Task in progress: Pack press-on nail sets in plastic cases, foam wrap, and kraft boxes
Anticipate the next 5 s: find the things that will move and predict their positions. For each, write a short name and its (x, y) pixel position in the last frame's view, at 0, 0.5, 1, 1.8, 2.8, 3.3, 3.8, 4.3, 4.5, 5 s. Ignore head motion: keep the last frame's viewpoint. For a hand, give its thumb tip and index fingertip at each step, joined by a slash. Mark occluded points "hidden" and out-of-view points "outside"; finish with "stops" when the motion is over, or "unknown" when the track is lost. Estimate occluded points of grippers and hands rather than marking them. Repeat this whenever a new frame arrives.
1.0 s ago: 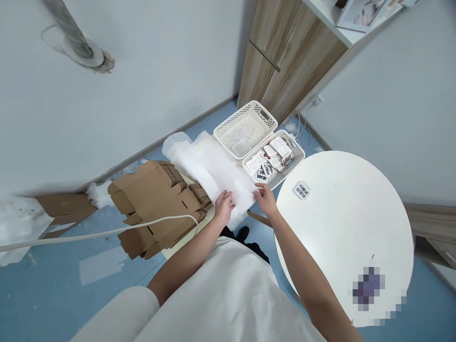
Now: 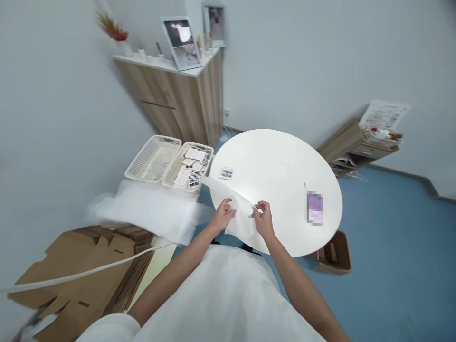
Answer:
white foam wrap sheet: (234, 206) (272, 200) (273, 203) (272, 205) (268, 203) stops
clear plastic case of press-on nails: (227, 174) (227, 174) (227, 174) (227, 174) (227, 174) (227, 174) (228, 174) (256, 193) (268, 208) (270, 218)
left hand: (237, 209)/(234, 200) (260, 216)/(252, 207) (258, 217)/(249, 205) (267, 233)/(264, 214) (242, 204)/(234, 191) (216, 169)/(217, 171) (216, 168)/(222, 172) (242, 187)/(247, 190) (258, 201)/(261, 203) (264, 214)/(265, 215)
right hand: (255, 209)/(257, 204) (294, 230)/(294, 225) (293, 233)/(289, 226) (282, 233)/(281, 222) (267, 214)/(266, 205) (238, 184)/(238, 175) (233, 182)/(235, 174) (267, 204)/(265, 193) (281, 220)/(278, 209) (283, 234)/(278, 220)

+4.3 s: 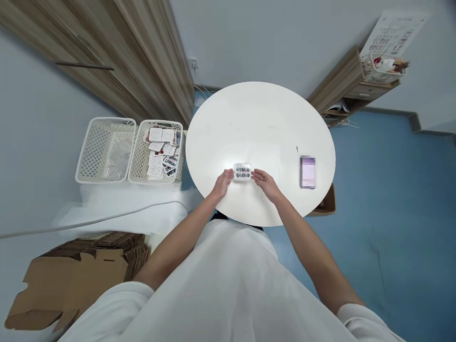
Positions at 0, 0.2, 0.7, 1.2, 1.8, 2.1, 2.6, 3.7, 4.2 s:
white foam wrap sheet: (254, 175) (254, 175) (254, 175) (260, 183) (261, 185) (261, 187) (260, 180) (261, 180) (260, 185)
clear plastic case of press-on nails: (242, 172) (258, 185) (261, 194) (261, 197) (261, 197) (261, 197) (261, 197) hidden hidden
left hand: (225, 169)/(232, 169) (246, 182)/(250, 181) (254, 193)/(255, 192) (256, 216)/(253, 206) (248, 211)/(247, 212) (248, 209)/(246, 210) (247, 194)/(246, 191) (257, 210)/(260, 203) (259, 211)/(261, 203)
right hand: (256, 183)/(253, 170) (273, 195)/(269, 184) (276, 207)/(269, 194) (273, 217)/(271, 210) (273, 216)/(271, 216) (272, 217)/(271, 214) (274, 202)/(274, 206) (264, 211)/(263, 203) (266, 209)/(265, 205)

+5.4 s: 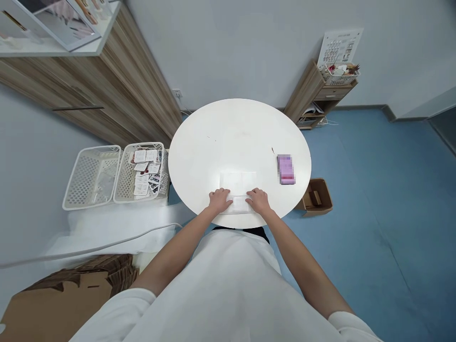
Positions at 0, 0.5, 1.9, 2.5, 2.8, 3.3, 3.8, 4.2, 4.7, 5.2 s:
left hand: (231, 200)/(230, 193) (235, 215)/(238, 201) (233, 201)/(232, 193) (226, 188)/(221, 179) (242, 205)/(244, 193) (242, 208)/(244, 192) (246, 214)/(249, 199) (238, 207)/(232, 194) (235, 197)/(221, 194) (240, 198)/(237, 192)
right hand: (248, 198)/(247, 193) (247, 215)/(245, 202) (247, 198)/(246, 196) (255, 190)/(258, 181) (256, 203)/(263, 197) (254, 189)/(259, 187) (260, 197)/(261, 196) (249, 199)/(245, 195) (247, 201)/(244, 194) (244, 199)/(247, 187)

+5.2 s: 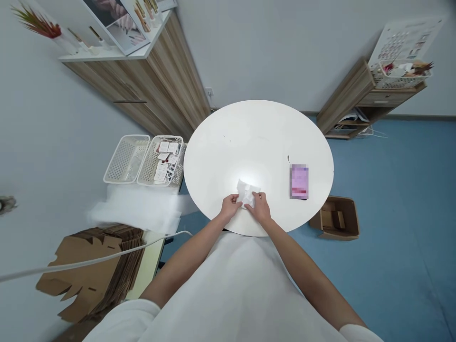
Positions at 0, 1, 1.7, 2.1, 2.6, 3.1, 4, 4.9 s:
white foam wrap sheet: (247, 193) (248, 196) (249, 203) (251, 196) (250, 194) (249, 194) (215, 175) (197, 157)
left hand: (242, 204)/(241, 197) (245, 216)/(251, 201) (248, 213)/(249, 205) (247, 199)/(244, 194) (247, 196)/(243, 193) (244, 197)/(237, 197) (209, 180)/(208, 175) (192, 163)/(188, 157)
right hand: (247, 205)/(252, 194) (251, 214)/(247, 201) (252, 212)/(252, 209) (255, 194)/(256, 195) (258, 205)/(258, 198) (260, 203)/(262, 198) (220, 180)/(222, 175) (203, 161)/(209, 159)

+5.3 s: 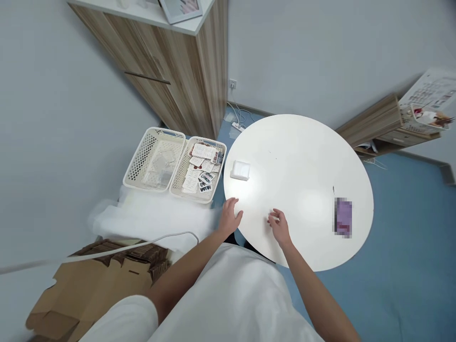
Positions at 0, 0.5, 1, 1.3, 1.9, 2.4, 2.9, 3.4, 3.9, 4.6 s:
kraft cardboard mailer box: (82, 296) (82, 296) (82, 296) (82, 296) (107, 294) (96, 301) (93, 314) (53, 330) (127, 311) (287, 240)
left hand: (241, 211)/(239, 201) (257, 245)/(252, 236) (228, 283)/(216, 274) (176, 317)/(164, 313) (145, 309)/(141, 301) (117, 330)/(129, 316) outside/(119, 332) outside outside/(165, 330) (260, 257)/(256, 245)
right hand: (271, 217)/(273, 210) (279, 249)/(275, 242) (262, 265)/(257, 258) (231, 277)/(225, 268) (170, 305)/(165, 294) (146, 318)/(149, 301) (135, 313)/(140, 300) (118, 317)/(131, 288) (160, 301)/(153, 280) (325, 257)/(322, 241)

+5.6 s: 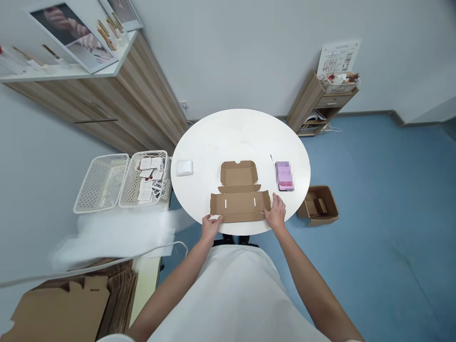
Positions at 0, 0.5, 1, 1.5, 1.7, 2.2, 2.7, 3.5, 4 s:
kraft cardboard mailer box: (240, 194) (239, 195) (238, 187) (237, 185) stops
right hand: (266, 209)/(273, 195) (262, 192)/(258, 186) (261, 185)/(253, 179) (251, 195)/(250, 183) (246, 208)/(250, 183) (246, 207)/(250, 184) (246, 209)/(249, 186) (244, 209)/(247, 186) (242, 209)/(245, 186)

